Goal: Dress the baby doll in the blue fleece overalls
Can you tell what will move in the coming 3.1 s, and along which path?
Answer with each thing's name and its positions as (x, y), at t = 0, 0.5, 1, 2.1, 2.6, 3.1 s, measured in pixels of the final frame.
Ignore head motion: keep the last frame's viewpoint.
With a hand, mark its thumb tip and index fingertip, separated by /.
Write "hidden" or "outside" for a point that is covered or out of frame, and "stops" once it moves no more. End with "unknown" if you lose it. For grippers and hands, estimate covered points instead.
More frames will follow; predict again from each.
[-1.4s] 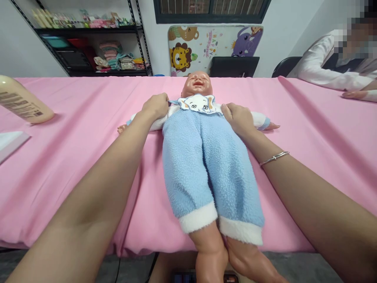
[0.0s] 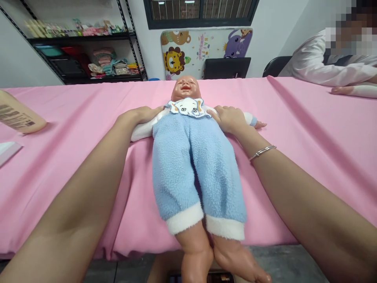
baby doll in blue fleece overalls: (192, 153) (192, 153) (192, 153) (190, 149) (191, 150) (191, 143)
left hand: (164, 109)/(155, 120) (159, 116)/(158, 119) (164, 113)/(163, 123) (179, 122)/(172, 120) (162, 129)/(155, 136) (165, 128)/(164, 127)
right hand: (208, 111)/(215, 114) (223, 114)/(231, 117) (212, 114)/(217, 123) (205, 117)/(213, 119) (210, 124)/(227, 131) (213, 117)/(220, 118)

